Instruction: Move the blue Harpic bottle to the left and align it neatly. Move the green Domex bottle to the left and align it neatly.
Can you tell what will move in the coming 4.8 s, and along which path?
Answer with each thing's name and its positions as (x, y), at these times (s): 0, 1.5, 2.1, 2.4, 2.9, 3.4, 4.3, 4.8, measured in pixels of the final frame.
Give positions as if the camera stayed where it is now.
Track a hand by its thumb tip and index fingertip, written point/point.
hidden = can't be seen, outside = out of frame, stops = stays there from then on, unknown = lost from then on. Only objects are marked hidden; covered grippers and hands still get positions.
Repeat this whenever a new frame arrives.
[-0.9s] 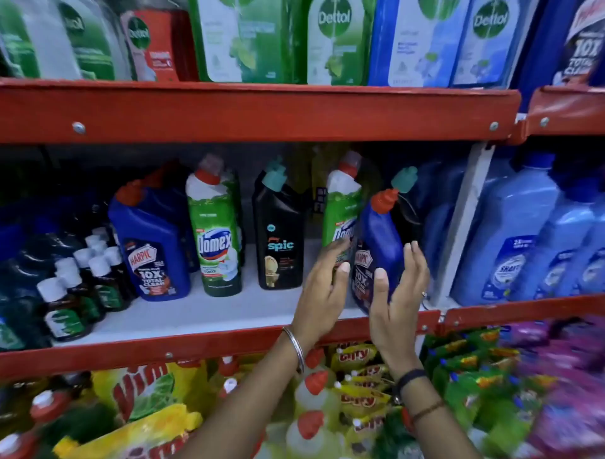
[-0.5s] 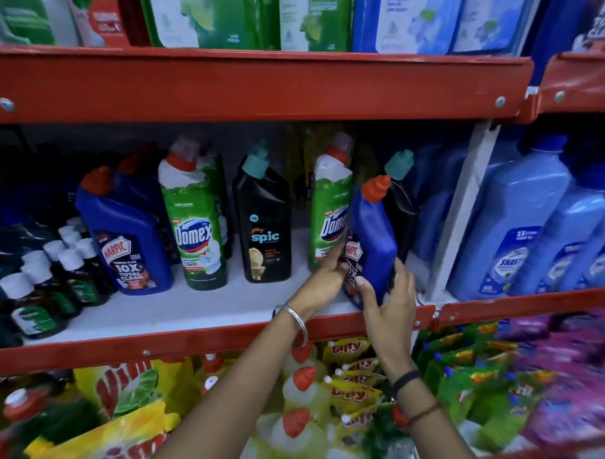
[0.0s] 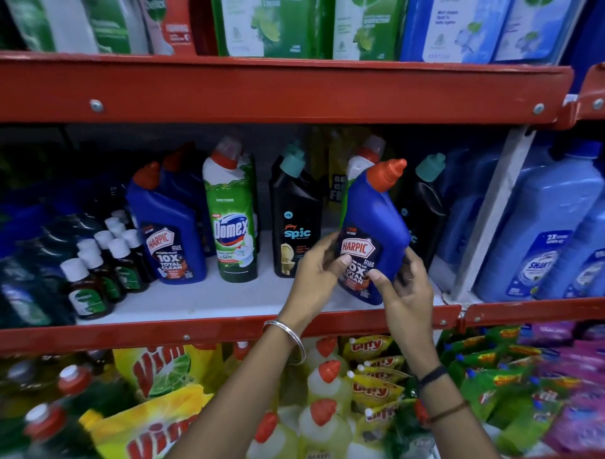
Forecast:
blue Harpic bottle: (372, 237) (149, 249) stops
green Domex bottle: (357, 175) (357, 175) (357, 175) (361, 202) (357, 214) (286, 224) (224, 230) (223, 234)
left hand: (346, 259)/(347, 230) (135, 282)/(119, 256) (330, 266)/(325, 239) (348, 250)/(334, 223) (344, 251)/(342, 229) (270, 261)/(260, 235) (212, 284)/(195, 237) (321, 255)/(312, 218)
right hand: (372, 270)/(393, 242) (168, 281)/(180, 261) (372, 239)/(375, 227) (371, 245)/(380, 221) (365, 242)/(370, 222) (297, 256)/(308, 236) (233, 261)/(250, 243) (355, 250)/(373, 226)

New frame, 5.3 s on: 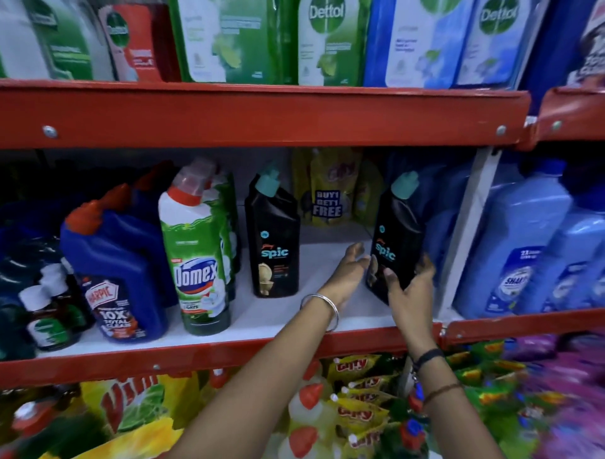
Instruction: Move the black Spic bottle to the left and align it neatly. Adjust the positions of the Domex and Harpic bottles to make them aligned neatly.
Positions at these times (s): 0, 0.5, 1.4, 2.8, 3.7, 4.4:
green Domex bottle: (194, 257) (194, 257) (194, 257) (185, 261) (179, 261) (163, 266)
black Spic bottle: (394, 241) (389, 247) (275, 259) (270, 262) stops
left hand: (368, 258)/(364, 244) (365, 262)/(364, 254) (257, 286)/(248, 262) (156, 294)/(162, 259) (146, 297)/(162, 259) (37, 295)/(54, 257)
right hand: (389, 270)/(420, 253) (387, 276)/(400, 257) (287, 288)/(293, 257) (193, 322)/(214, 271) (199, 307)/(215, 267) (107, 312)/(136, 275)

